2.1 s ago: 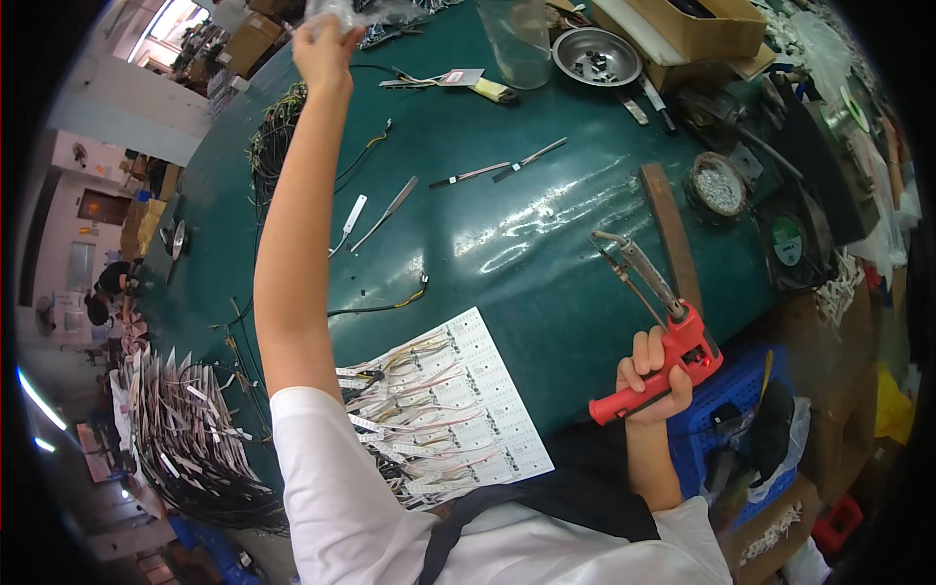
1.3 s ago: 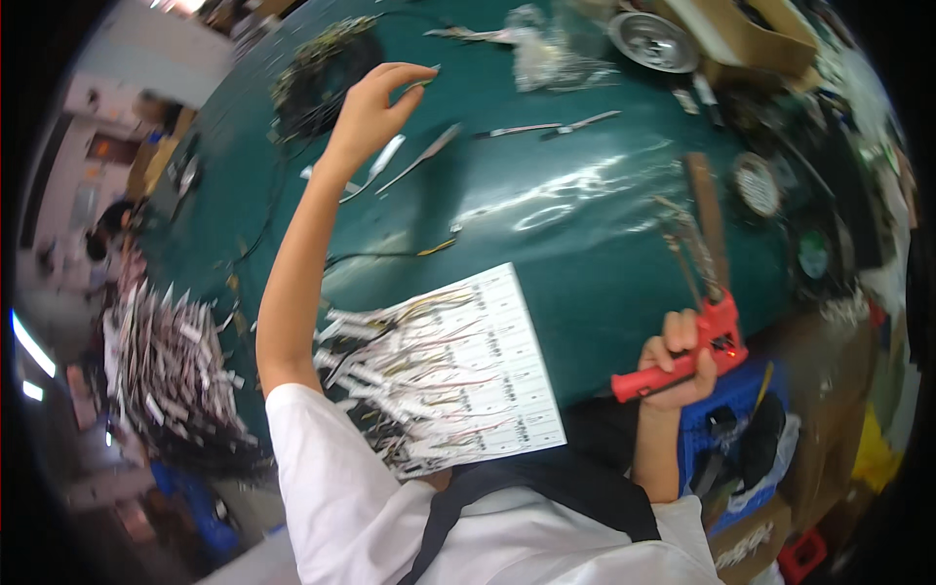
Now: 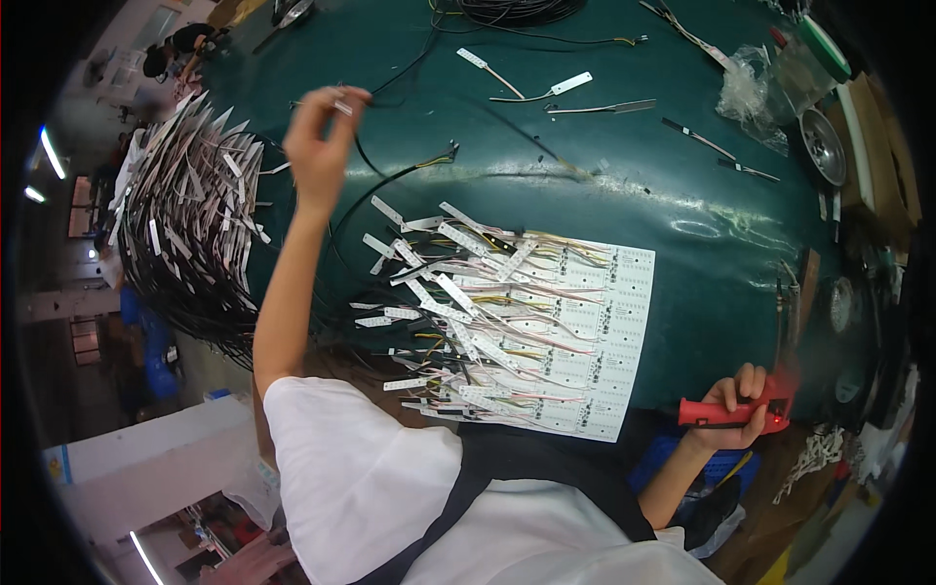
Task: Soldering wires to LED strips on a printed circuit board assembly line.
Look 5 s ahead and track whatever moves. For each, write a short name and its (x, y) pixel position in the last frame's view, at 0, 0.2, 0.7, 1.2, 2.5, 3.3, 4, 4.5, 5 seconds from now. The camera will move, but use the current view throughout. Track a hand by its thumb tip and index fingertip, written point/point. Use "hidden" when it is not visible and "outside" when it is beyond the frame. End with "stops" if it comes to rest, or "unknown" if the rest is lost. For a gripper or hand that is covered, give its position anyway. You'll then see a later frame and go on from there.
red soldering gun: (772, 395) (770, 393) (777, 391) (777, 388) (773, 385) (773, 389) (686, 421) (650, 445) (642, 442)
black cable with colored leads: (468, 107) (400, 88) (465, 90) (504, 146) (488, 131) stops
black cable with colored leads: hidden hidden hidden hidden (334, 108) (506, 193) (534, 262) (538, 286) (542, 291)
left hand: (353, 102)/(352, 98) (291, 88)/(298, 85) (420, 125)/(440, 114) (507, 166)/(518, 157) (374, 24)/(377, 24) (524, 211)/(496, 197) (581, 297)/(584, 287) (578, 313)/(574, 308) (578, 317)/(574, 313)
right hand: (761, 409)/(767, 378) (760, 405)/(768, 374) (761, 408)/(772, 368) (762, 412)/(777, 363) (758, 405)/(763, 376) (759, 412)/(777, 356) (663, 450)/(700, 384) (623, 468)/(654, 419) (618, 464)/(649, 422)

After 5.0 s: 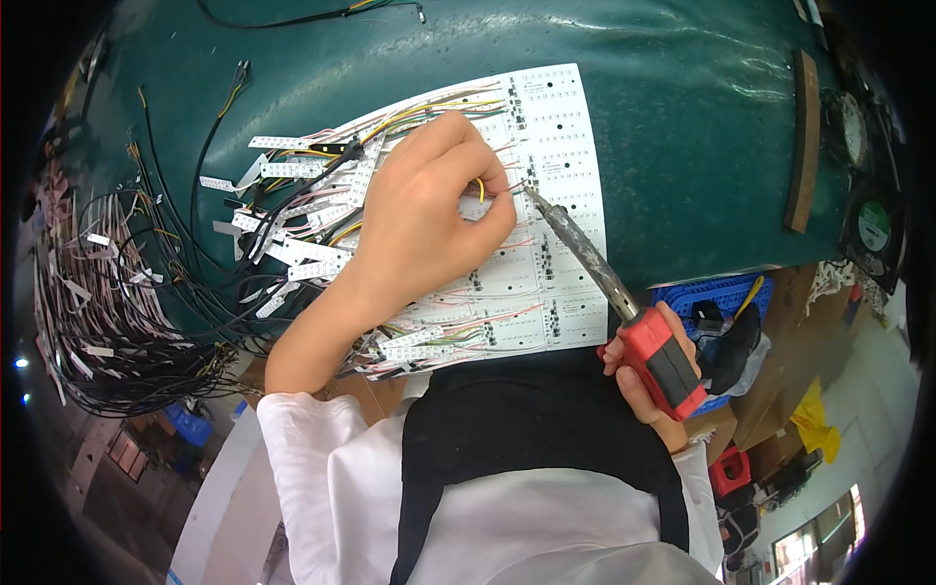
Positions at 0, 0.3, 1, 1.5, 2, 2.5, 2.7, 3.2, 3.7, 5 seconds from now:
red soldering gun: (642, 332) (635, 333) (649, 327) (638, 325) (674, 329) (654, 322) (652, 322) (642, 321) (763, 265) (771, 248)
black cable with colored leads: (424, 183) (425, 182) (426, 177) (429, 176) (418, 175) (423, 187) (420, 184) (421, 187) (407, 191) (373, 186)
left hand: (493, 196)/(483, 195) (493, 193)/(484, 192) (491, 187)/(489, 182) (494, 188)/(487, 182) (466, 171)/(477, 164) (492, 188)/(489, 184) (480, 191)/(479, 185) (479, 192)/(474, 187) (488, 190)/(478, 186) (170, 243)/(147, 227)
right hand: (618, 366)/(644, 303) (613, 366)/(646, 303) (619, 364)/(649, 298) (612, 363)/(640, 295) (647, 368)/(676, 289) (623, 361)/(651, 291) (623, 357)/(650, 290) (615, 358)/(642, 289) (741, 312)/(754, 224) (747, 289)/(744, 228)

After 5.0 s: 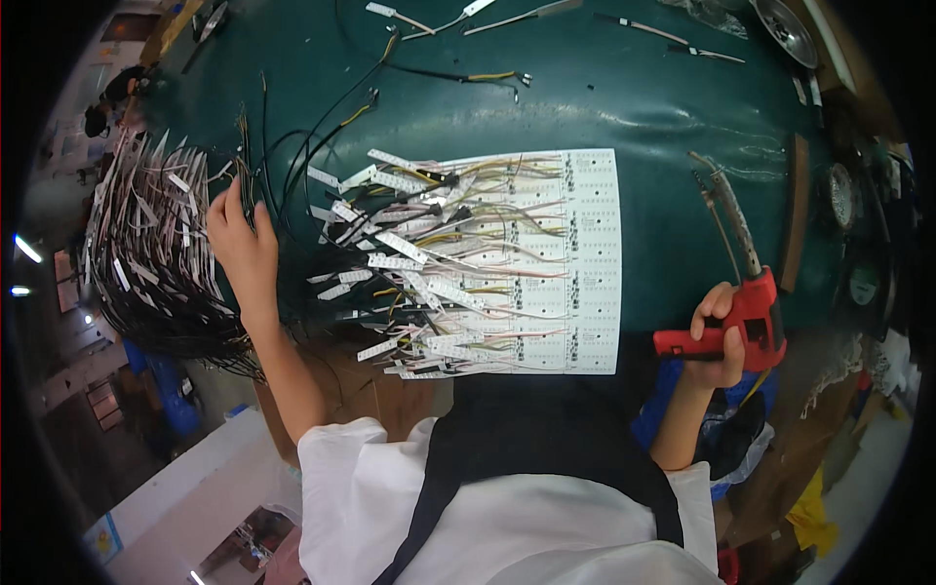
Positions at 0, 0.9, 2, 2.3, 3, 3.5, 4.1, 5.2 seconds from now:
red soldering gun: (755, 297) (690, 394) (642, 403) (634, 403) (645, 401) (636, 397) (649, 403) (657, 412)
black cable with colored leads: (246, 190) (448, 262) (457, 257) (456, 257) (458, 255) (457, 255) (458, 255) (447, 261)
left hand: (266, 205)/(250, 183) (543, 275)/(544, 268) (544, 295)/(547, 288) (542, 292)/(546, 286) (549, 289)/(544, 280) (546, 281)/(544, 277) (547, 284)/(544, 278) (518, 294)/(530, 276)
right hand: (735, 332)/(733, 283) (662, 434)/(697, 356) (619, 433)/(647, 381) (613, 431)/(640, 381) (621, 430)/(652, 377) (616, 426)/(643, 376) (623, 430)/(655, 379) (631, 437)/(668, 385)

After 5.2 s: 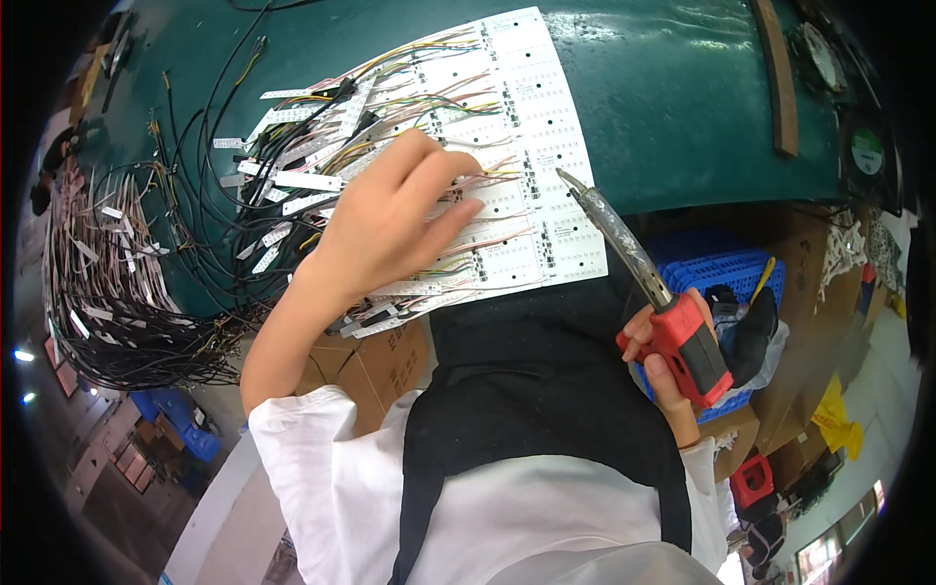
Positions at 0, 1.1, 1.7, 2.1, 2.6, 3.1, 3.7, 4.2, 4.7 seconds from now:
red soldering gun: (673, 319) (660, 318) (651, 313) (645, 311) (649, 309) (767, 193) (768, 161) (769, 162) (766, 149)
black cable with colored leads: hidden hidden hidden hidden hidden hidden outside hidden (170, 264)
left hand: (460, 203)/(469, 175) (492, 203)/(484, 196) (504, 200)/(493, 196) (506, 197)/(496, 197) (505, 188)/(495, 191) (500, 178)/(492, 177) outside unknown
right hand: (647, 355)/(679, 282) (639, 357)/(664, 285) (631, 353)/(652, 285) (625, 350)/(643, 285) (632, 348)/(652, 280) (748, 240)/(741, 170) (759, 198)/(747, 141) (763, 200)/(745, 145) (755, 191)/(742, 132)

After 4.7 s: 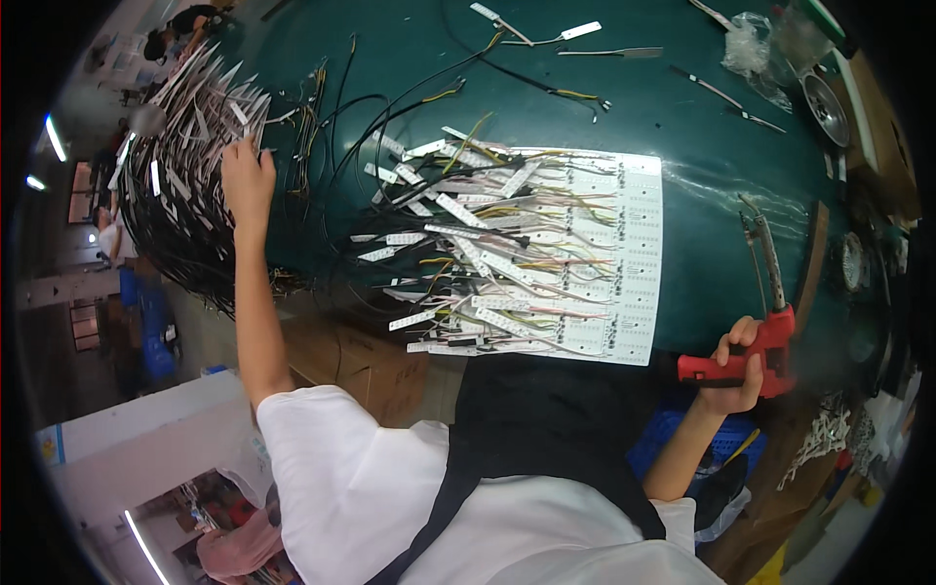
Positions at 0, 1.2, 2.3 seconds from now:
red soldering gun: (774, 331) (660, 455) (642, 449)
black cable with colored leads: (271, 197) (511, 319) (507, 318)
left hand: (271, 143)/(261, 133) (583, 335)/(583, 328) (579, 332)/(580, 328)
right hand: (756, 359)/(762, 315) (633, 481)/(669, 432) (619, 473)/(651, 427)

